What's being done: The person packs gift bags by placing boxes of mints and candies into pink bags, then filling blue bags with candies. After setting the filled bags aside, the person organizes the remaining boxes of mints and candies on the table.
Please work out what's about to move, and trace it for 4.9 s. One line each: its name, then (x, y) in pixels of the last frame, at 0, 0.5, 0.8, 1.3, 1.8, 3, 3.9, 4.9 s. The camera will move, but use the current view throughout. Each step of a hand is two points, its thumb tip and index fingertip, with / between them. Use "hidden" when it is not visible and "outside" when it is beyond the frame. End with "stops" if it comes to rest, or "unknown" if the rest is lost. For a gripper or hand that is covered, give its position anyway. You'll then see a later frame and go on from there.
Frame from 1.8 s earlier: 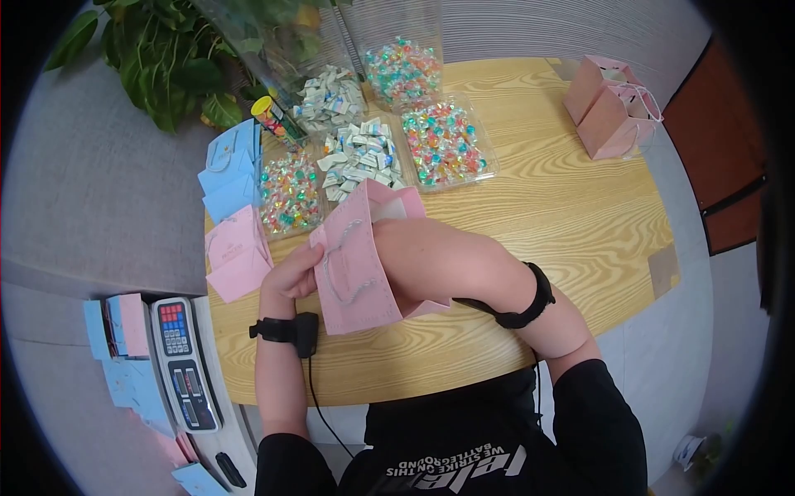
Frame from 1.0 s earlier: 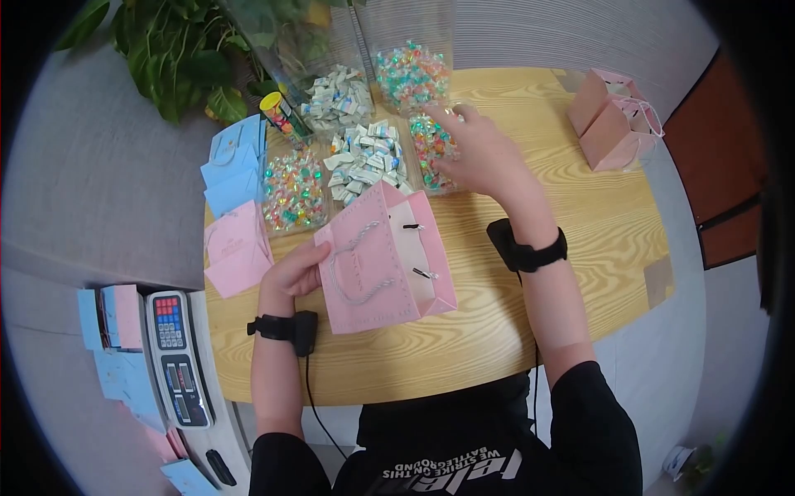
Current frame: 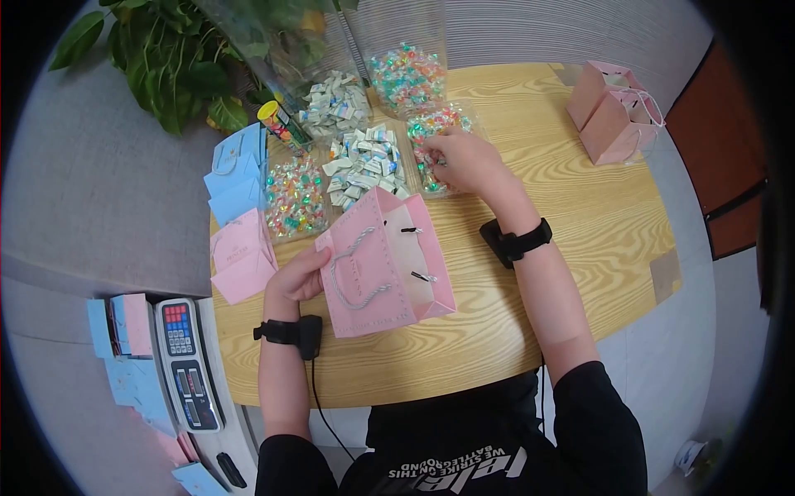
handful of colorful wrapped candies: (439, 156) (445, 140) (445, 138) (435, 155) hidden hidden hidden hidden
handful of colorful wrapped candies: hidden hidden hidden hidden hidden (430, 147) (451, 129) hidden
right hand: (438, 169)/(427, 150) (448, 153)/(439, 137) (440, 151)/(433, 132) (425, 171)/(411, 151) (380, 301)/(367, 290) (427, 168)/(422, 129) (448, 146)/(446, 131) (385, 287)/(371, 276)

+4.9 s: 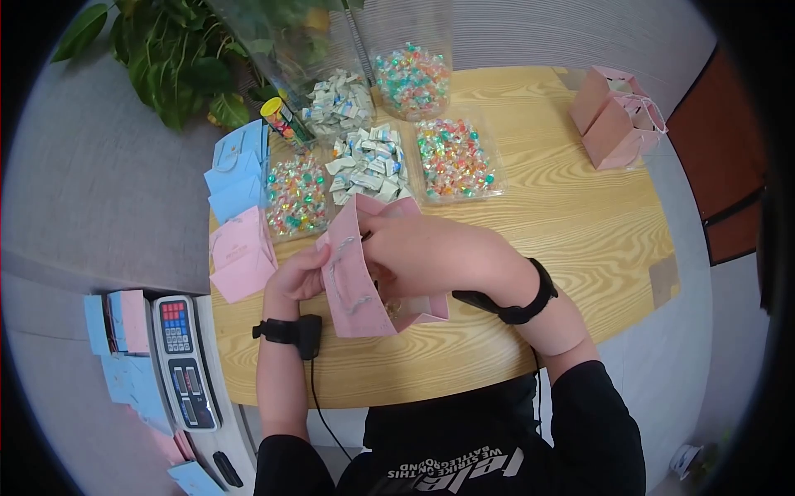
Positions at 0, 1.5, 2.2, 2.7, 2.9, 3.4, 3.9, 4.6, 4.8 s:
handful of colorful wrapped candies: hidden (440, 162) (449, 152) (455, 133) (456, 134) (421, 206) (389, 261) hidden hidden
right hand: (388, 288)/(374, 277) (444, 189)/(437, 156) (449, 171)/(441, 157) (446, 144)/(445, 131) (447, 144)/(446, 131) (402, 222)/(393, 203) (395, 261)/(390, 258) (422, 197)/(404, 184) (461, 157)/(459, 133)

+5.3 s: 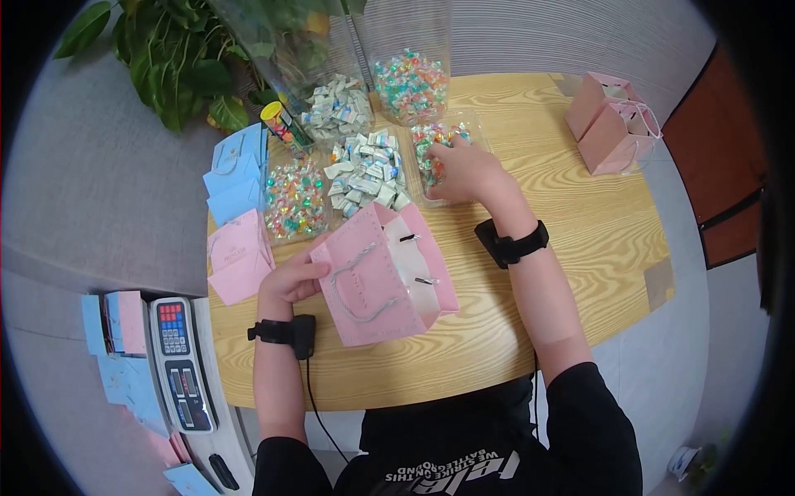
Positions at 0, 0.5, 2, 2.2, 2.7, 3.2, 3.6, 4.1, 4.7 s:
pink paper gift bag: (381, 274) (381, 273) (375, 270) (375, 270) (367, 273) (365, 271) (364, 272) (374, 269) (373, 271)
handful of colorful wrapped candies: (436, 165) (442, 163) (450, 146) (450, 149) (388, 259) hidden hidden hidden hidden
right hand: (436, 194)/(432, 153) (448, 174)/(439, 157) (454, 151)/(445, 139) (455, 154)/(445, 141) (401, 258)/(378, 253) (400, 289)/(387, 288) (384, 284)/(372, 283) (466, 168)/(457, 135) (453, 189)/(440, 150)

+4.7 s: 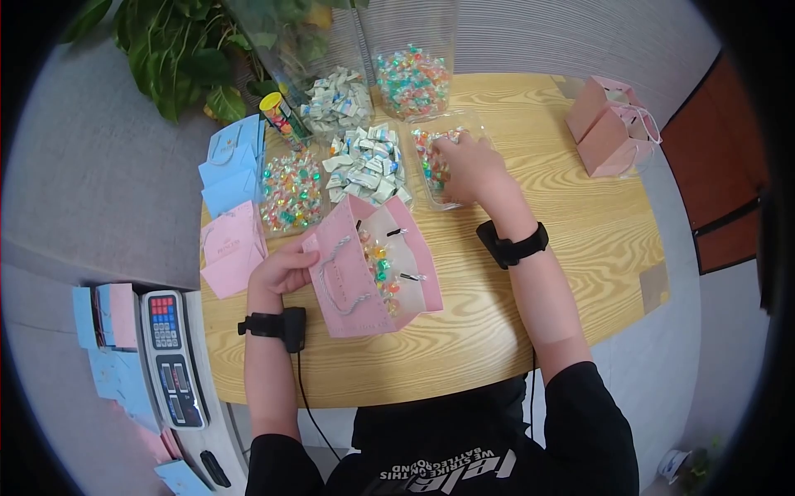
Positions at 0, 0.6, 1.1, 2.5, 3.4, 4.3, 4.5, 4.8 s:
handful of colorful wrapped candies: (442, 164) (454, 150) (463, 143) (370, 256) hidden hidden hidden hidden
handful of colorful wrapped candies: hidden hidden hidden hidden hidden (428, 165) (433, 163) (446, 146)
right hand: (453, 186)/(441, 146) (463, 167)/(450, 147) (458, 152)/(454, 136) (397, 299)/(388, 282) (439, 184)/(424, 140) (431, 185)/(426, 160) (438, 179)/(430, 164) (446, 158)/(437, 146)

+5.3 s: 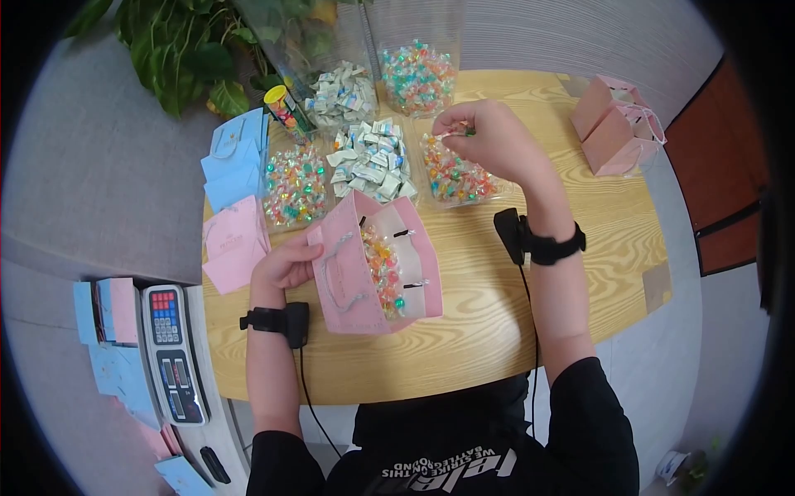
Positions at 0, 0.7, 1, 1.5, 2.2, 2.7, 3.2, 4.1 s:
handful of colorful wrapped candies: (458, 129) (380, 241) hidden hidden hidden hidden hidden hidden
handful of colorful wrapped candies: hidden hidden hidden hidden (448, 166) (456, 152) (465, 160) (446, 167)
right hand: (455, 140)/(444, 130) (391, 252)/(385, 250) (380, 273)/(374, 276) (402, 239)/(385, 229) (459, 198)/(449, 160) (467, 165)/(454, 152) (473, 189)/(474, 167) (450, 195)/(448, 154)

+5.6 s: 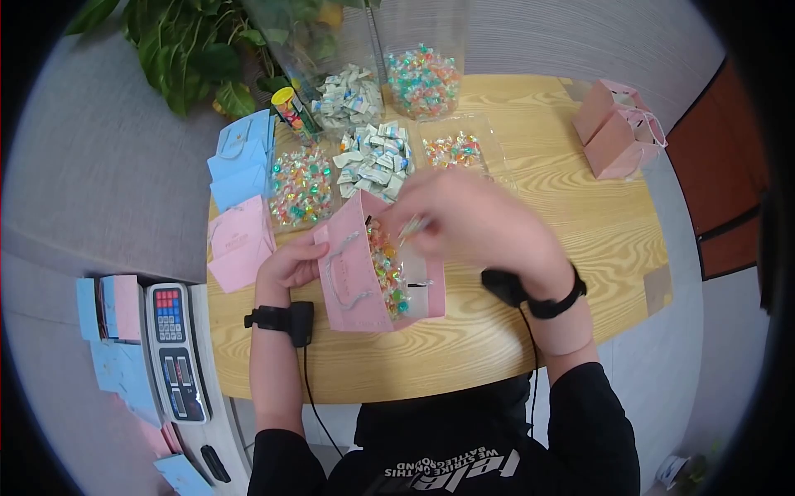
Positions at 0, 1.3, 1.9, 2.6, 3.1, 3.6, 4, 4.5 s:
pink paper gift bag: (376, 263) (375, 266) (370, 287) (361, 294) (366, 285) (377, 277) (397, 269) (411, 259)
left hand: (323, 245)/(341, 222) (321, 248)/(341, 223) (345, 268)/(364, 229) (314, 338)/(306, 241) (334, 341)/(324, 259) (345, 330)/(343, 265) (359, 317)/(366, 249) (367, 310)/(379, 245)
right hand: (415, 238)/(403, 224) (423, 219)/(401, 207) (413, 248)/(438, 243) (420, 307)/(420, 276) (452, 192)/(440, 148) (451, 167)/(447, 163) (445, 180)/(434, 144) (454, 177)/(447, 168)

